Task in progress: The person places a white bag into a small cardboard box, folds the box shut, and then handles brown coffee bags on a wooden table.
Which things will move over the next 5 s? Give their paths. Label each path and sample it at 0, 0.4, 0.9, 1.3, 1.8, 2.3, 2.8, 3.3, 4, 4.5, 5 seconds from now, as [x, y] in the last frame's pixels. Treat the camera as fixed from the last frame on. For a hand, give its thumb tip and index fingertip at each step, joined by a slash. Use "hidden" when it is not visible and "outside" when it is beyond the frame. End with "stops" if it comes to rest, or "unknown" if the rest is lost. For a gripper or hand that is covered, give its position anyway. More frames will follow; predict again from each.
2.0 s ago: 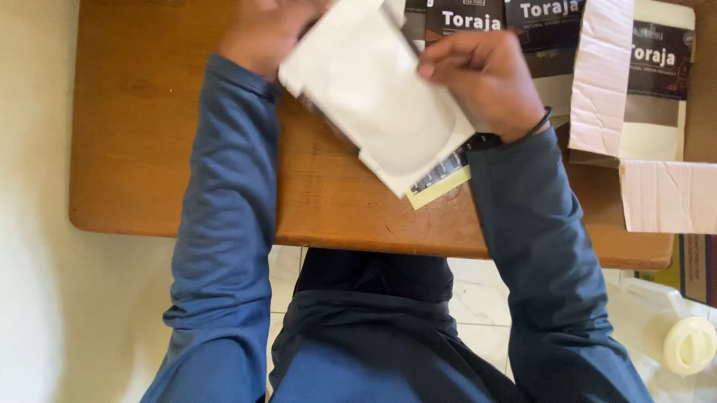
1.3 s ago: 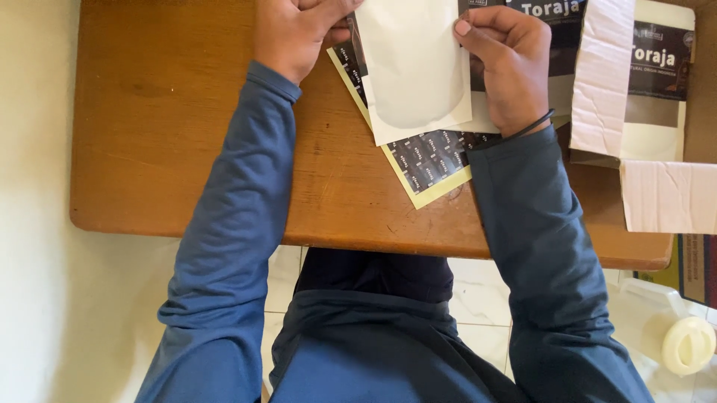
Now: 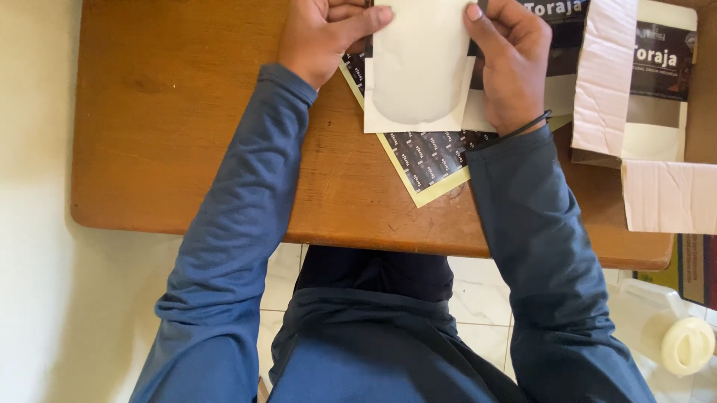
white Toraja coffee pouch: [421, 36] [432, 28] [426, 24] [424, 23] [428, 20] [432, 19] [424, 16] [422, 17] [418, 35] [421, 54] [419, 68]
left hand: [390, 16]/[380, 4] [392, 29]/[394, 14] [383, 29]/[394, 17] [382, 9]/[392, 21] [402, 30]/[395, 11] [394, 19]/[389, 13] [416, 43]/[397, 46] [421, 52]/[407, 16] [416, 32]/[412, 30] [416, 41]/[380, 60] [417, 26]/[376, 59]
right hand: [469, 9]/[464, 21] [484, 1]/[471, 4] [448, 28]/[443, 15] [450, 24]/[444, 11] [459, 12]/[467, 35] [464, 11]/[469, 32] [424, 42]/[435, 20] [444, 20]/[450, 42] [428, 40]/[435, 26] [446, 27]/[482, 66] [447, 21]/[459, 55]

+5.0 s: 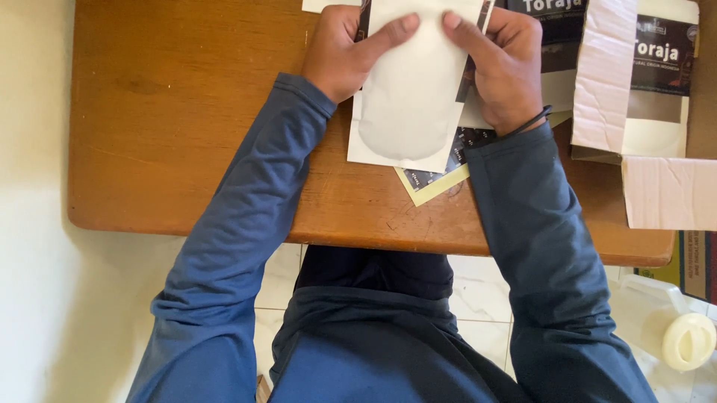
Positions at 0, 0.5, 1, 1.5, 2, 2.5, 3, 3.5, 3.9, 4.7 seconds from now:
white Toraja coffee pouch: [417, 65] [422, 55] [414, 34] [422, 24] [424, 19] [428, 14] [425, 12] stops
left hand: [414, 22]/[374, 56] [423, 67]/[421, 50] [405, 9]/[354, 43] [419, 39]/[415, 35] [425, 50]/[421, 33] [432, 60]/[420, 27] [409, 15]/[401, 32] [423, 32]/[410, 16] [400, 3]/[363, 41] [401, 5]/[391, 33]
right hand: [444, 17]/[458, 51] outside/[485, 43] [415, 52]/[421, 28] [434, 24]/[432, 18] [430, 28]/[437, 26] outside/[467, 28] [452, 13]/[448, 6] [432, 22]/[434, 14] [465, 6]/[450, 29] [459, 11]/outside

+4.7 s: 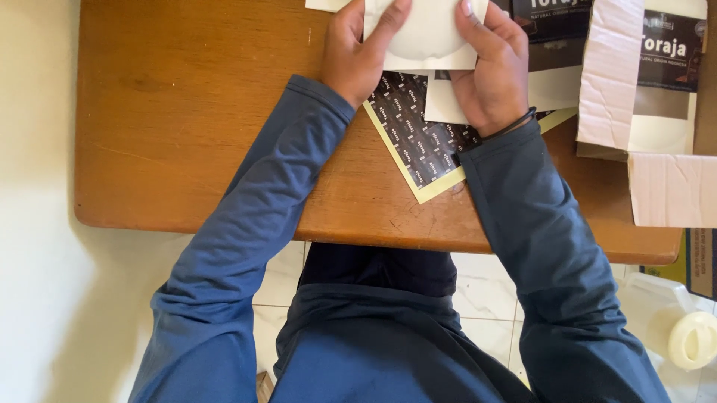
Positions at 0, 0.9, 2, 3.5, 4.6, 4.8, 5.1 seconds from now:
left hand: [404, 1]/[394, 29] [405, 6]/[399, 21] [421, 24]/[409, 7] [405, 9]/[405, 14] [396, 1]/[397, 15] outside/[393, 22] outside/[382, 30]
right hand: [462, 7]/outside [455, 13]/[436, 9] [441, 16]/outside [433, 41]/outside [462, 8]/outside outside outside

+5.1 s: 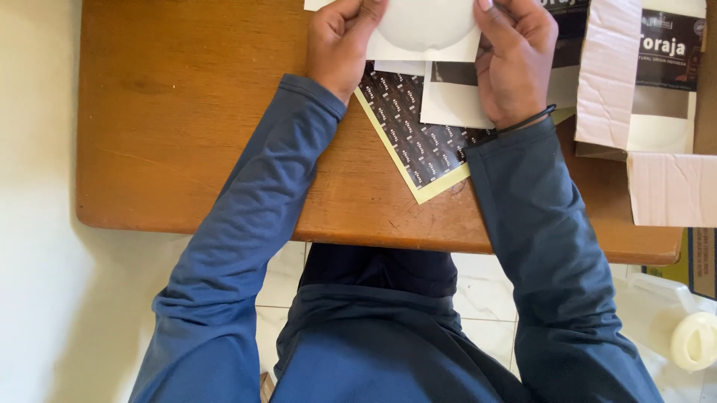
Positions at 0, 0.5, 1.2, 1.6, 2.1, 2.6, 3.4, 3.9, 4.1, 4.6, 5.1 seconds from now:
white Toraja coffee pouch: [426, 6] [427, 9] [424, 14] [428, 25] [421, 42] [417, 65] [420, 78] [419, 75] [419, 67] [382, 60] [386, 83]
left hand: outside/[381, 30] [416, 26]/[402, 23] [421, 33]/[411, 28] [427, 52]/[422, 28] [426, 53]/[416, 20] [425, 66]/[406, 20] [418, 28]/[413, 23] outside/[362, 30] outside outside outside
right hand: outside [430, 31]/[449, 3] [433, 32]/[439, 15] [438, 30]/[446, 16] [436, 35]/[449, 29] [421, 58]/[434, 35] [445, 20]/[446, 30] [480, 3]/[468, 45] outside/[492, 23] [410, 69]/[376, 56] [447, 44]/[392, 31]

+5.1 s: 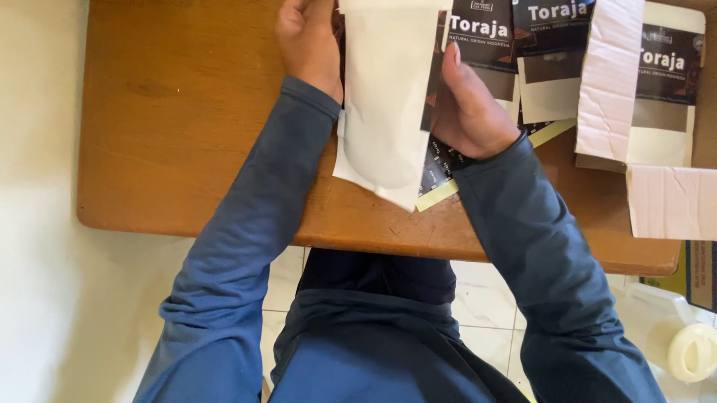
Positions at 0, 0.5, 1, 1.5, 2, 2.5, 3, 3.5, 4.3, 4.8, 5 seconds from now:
white Toraja coffee pouch: [389, 92] [444, 53] [451, 60] [441, 15] outside [656, 58] [670, 90] [602, 80] outside [412, 19] [412, 21]
small cardboard box: [664, 85] [664, 85] [664, 85] [664, 85] [664, 85] [664, 85] [682, 82] [624, 59] [432, 36] [423, 39] [423, 44]
left hand: outside/[325, 6] [395, 24]/[381, 0] [417, 90]/[462, 44] [418, 50]/[415, 33] [397, 18]/outside [569, 4]/[555, 7] [572, 38]/[583, 41] [540, 73]/[540, 44] [306, 29]/outside outside outside
right hand: [450, 55]/[395, 41] [460, 36]/[449, 14] [470, 23]/outside [495, 4]/[477, 32] [495, 50]/[446, 58] [639, 151]/[655, 121] [648, 160]/[671, 126] [605, 170]/[645, 106] [494, 70]/outside [450, 16]/outside [449, 25]/[455, 3]

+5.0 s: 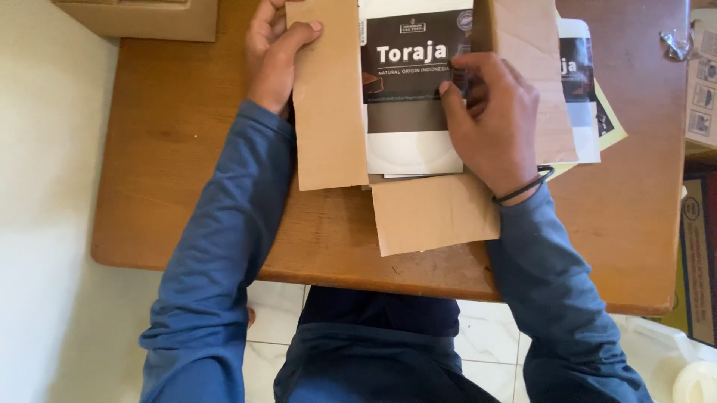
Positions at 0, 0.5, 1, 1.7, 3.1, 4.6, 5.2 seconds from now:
white Toraja coffee pouch: [416, 81] [422, 98] [421, 108] [421, 108] [421, 108] hidden hidden
small cardboard box: [425, 93] [427, 99] [428, 95] [431, 89] [438, 87] [431, 93] [430, 95]
left hand: [317, 25]/[306, 9] [317, 30]/[307, 5] [313, 42]/outside [324, 34]/[312, 9] [495, 141]/[481, 95] [461, 105]/[421, 29] [402, 65]/[362, 24]
right hand: [449, 84]/[454, 66] [393, 131]/[401, 87] [430, 140]/[434, 107] [490, 217]/[507, 147] [517, 90]/[513, 79] [481, 72]/[487, 36] [461, 115]/[486, 30]

